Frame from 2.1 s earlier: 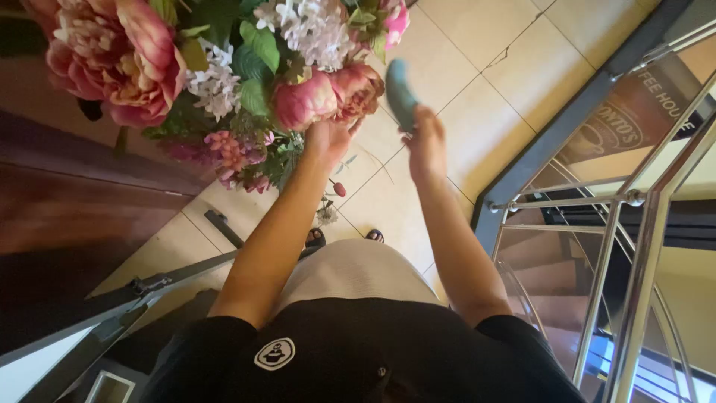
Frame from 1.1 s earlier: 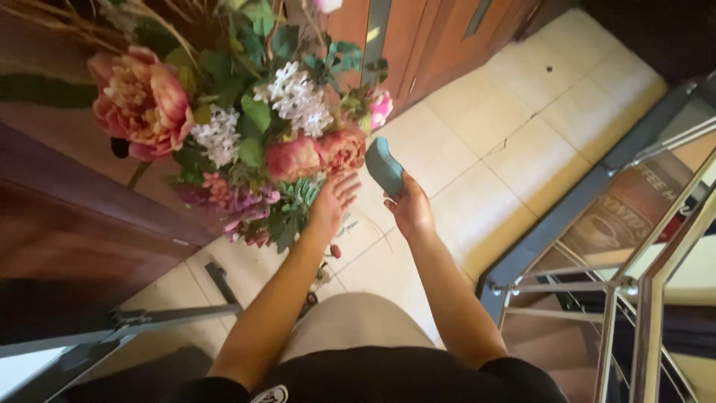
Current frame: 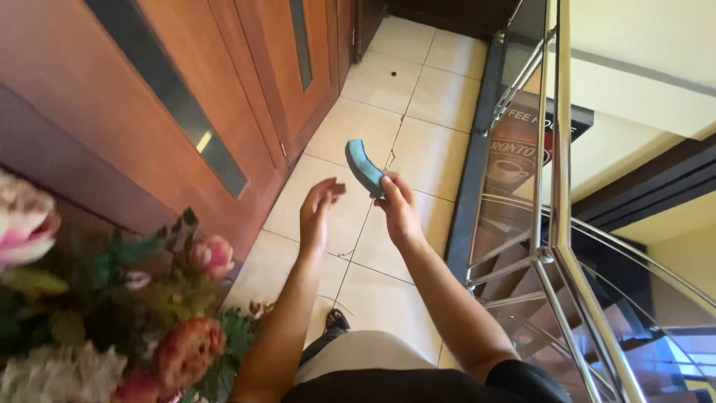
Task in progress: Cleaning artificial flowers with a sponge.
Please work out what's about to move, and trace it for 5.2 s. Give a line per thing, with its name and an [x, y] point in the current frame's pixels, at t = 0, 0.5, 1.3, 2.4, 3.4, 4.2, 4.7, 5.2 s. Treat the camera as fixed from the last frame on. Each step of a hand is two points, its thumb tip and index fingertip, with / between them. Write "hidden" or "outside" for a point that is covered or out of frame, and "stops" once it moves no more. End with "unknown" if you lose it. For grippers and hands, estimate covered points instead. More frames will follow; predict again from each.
teal sponge with dark scouring pad: [364, 168] [417, 141] [374, 116] [266, 131] [253, 181] [307, 214] [330, 210] [332, 210]
left hand: [330, 190]/[335, 179] [368, 157]/[375, 148] [347, 143]/[344, 137] [270, 271]/[259, 256] [268, 275]/[265, 256] [270, 272]/[255, 256] [267, 271]/[269, 254] [270, 282]/[250, 277]
right hand: [388, 180]/[379, 174] [443, 155]/[428, 155] [397, 113]/[384, 120] [295, 129]/[262, 145] [252, 168]/[251, 193] [316, 216]/[289, 208] [338, 210]/[317, 214] [344, 205]/[326, 214]

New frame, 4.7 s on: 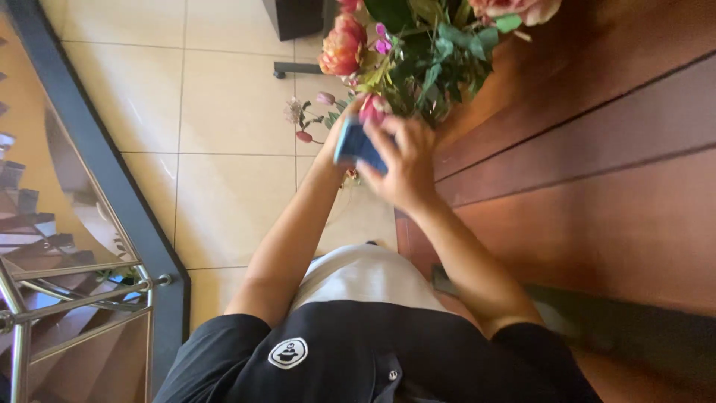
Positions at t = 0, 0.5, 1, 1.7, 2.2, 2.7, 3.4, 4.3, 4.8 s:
teal sponge with dark scouring pad: [362, 146] [362, 151] [376, 118] [373, 155] [362, 162] [372, 125] [409, 91] [414, 114] [435, 59]
left hand: [365, 93]/[376, 102] [357, 100]/[373, 91] [351, 87]/[377, 86] [343, 74]/[374, 71] [343, 70]/[376, 72] [362, 79]/[390, 80] [365, 74]/[390, 73] [362, 75]/[392, 79] [374, 75]/[399, 71]
right hand: [359, 164]/[366, 118] [360, 176]/[361, 133] [376, 140]/[397, 96] [365, 172]/[390, 133] [354, 179]/[379, 140] [376, 135]/[385, 94] [402, 109]/[426, 63] [415, 129]/[432, 82] [428, 81]/[443, 39]

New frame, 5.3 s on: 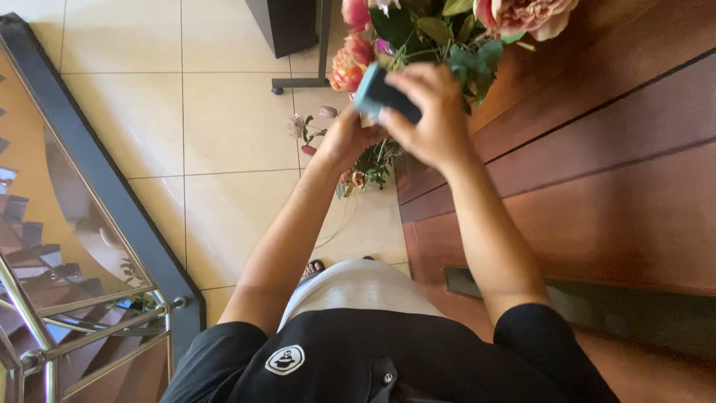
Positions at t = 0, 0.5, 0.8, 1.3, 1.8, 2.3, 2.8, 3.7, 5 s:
teal sponge with dark scouring pad: [384, 96] [389, 122] [392, 109] [388, 109] [410, 75] [387, 87] [388, 118] [402, 67] [376, 113]
left hand: [362, 97]/[381, 93] [353, 91]/[386, 90] [350, 92]/[380, 87] [345, 92]/[375, 81] [343, 87]/[376, 81] [355, 94]/[377, 90] [360, 93]/[381, 88] [348, 77]/[379, 76] [329, 99]/[357, 84]
right hand: [385, 110]/[391, 78] [394, 131]/[403, 84] [389, 126]/[407, 79] [390, 121]/[407, 76] [405, 90]/[419, 54] [394, 101]/[389, 71] [398, 125]/[382, 97] [399, 91]/[394, 59] [382, 122]/[394, 77]

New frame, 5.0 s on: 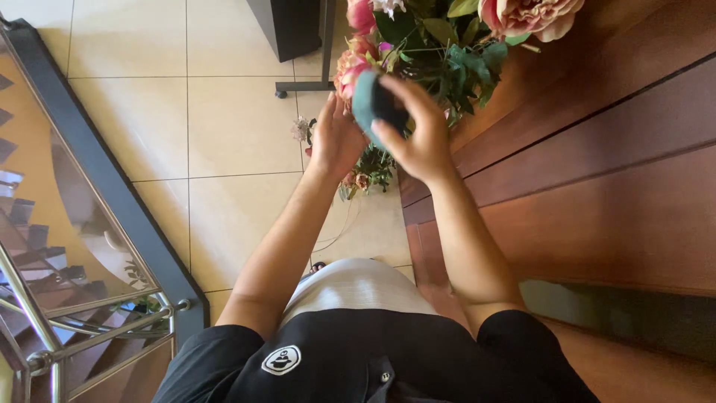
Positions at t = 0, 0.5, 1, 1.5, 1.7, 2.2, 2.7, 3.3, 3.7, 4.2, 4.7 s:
teal sponge with dark scouring pad: [377, 109] [423, 72] [441, 58] [425, 94] [466, 59] [428, 87] [422, 101] [435, 86] [432, 90] [426, 96] [442, 93]
left hand: [331, 95]/[359, 81] [322, 85]/[347, 61] [336, 72]/[364, 43] [351, 70]/[381, 41] [346, 68]/[380, 39] [339, 59]/[378, 38] [336, 61]/[375, 42] [336, 58]/[376, 38] [336, 56]/[378, 34] [337, 56]/[377, 38] [334, 56]/[372, 36]
right hand: [383, 117]/[395, 73] [413, 92]/[430, 48] [431, 74]/[466, 22] [427, 106]/[448, 55] [452, 80]/[483, 32] [429, 103]/[452, 60] [416, 115]/[437, 74] [433, 100]/[459, 63] [429, 104]/[471, 56] [424, 107]/[456, 57] [426, 111]/[470, 63]

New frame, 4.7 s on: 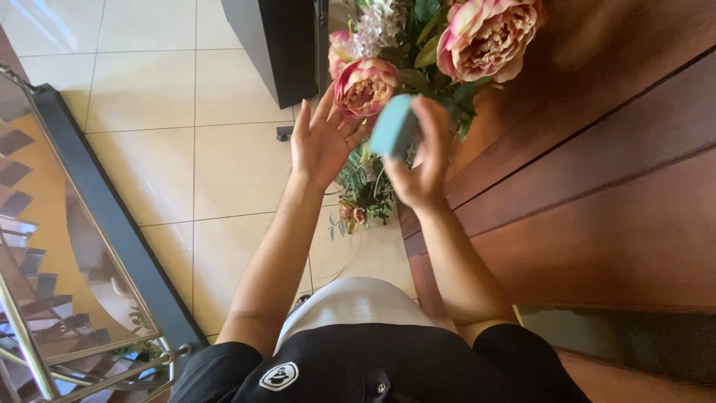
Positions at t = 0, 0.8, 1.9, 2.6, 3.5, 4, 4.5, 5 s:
teal sponge with dark scouring pad: [395, 128] [402, 119] [383, 107] [392, 106] [380, 136] [385, 115] [391, 115] [380, 129]
left hand: [303, 100]/[339, 82] [309, 106]/[343, 90] [316, 117]/[344, 104] [317, 117]/[346, 104] [312, 122]/[337, 106] [313, 127]/[339, 113] stops
right hand: [384, 144]/[414, 101] [396, 131]/[426, 86] [383, 113]/[378, 81] [392, 113]/[391, 86] [389, 137]/[397, 95] [383, 122]/[389, 92] [386, 113]/[402, 77] [392, 129]/[393, 98]

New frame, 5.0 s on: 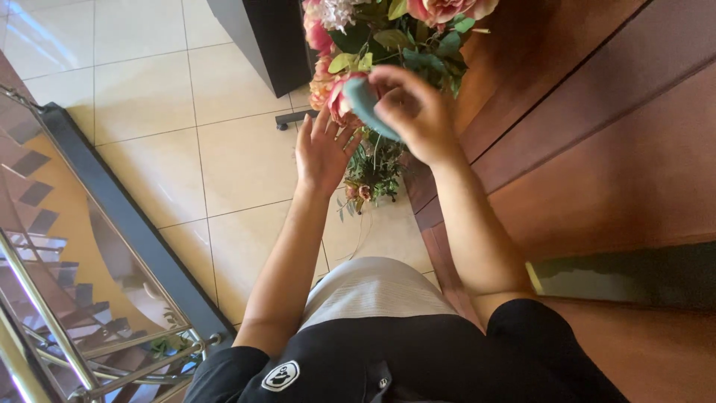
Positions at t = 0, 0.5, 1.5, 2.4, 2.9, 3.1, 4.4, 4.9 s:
teal sponge with dark scouring pad: [370, 107] [406, 76] [404, 73] [357, 97] [404, 83] [371, 134] [387, 142] [422, 96]
left hand: [307, 117]/[333, 100] [314, 118]/[337, 99] [324, 116]/[345, 98] [325, 122]/[341, 108] [323, 118]/[339, 97] [325, 119]/[341, 100] [324, 126]/[335, 108] [326, 125]/[337, 104]
right hand: [383, 106]/[380, 71] [398, 86]/[409, 52] [395, 84]/[400, 51] [357, 94]/[347, 71] [397, 96]/[400, 72] [380, 136]/[383, 106] [394, 145]/[392, 111] [413, 104]/[423, 76]

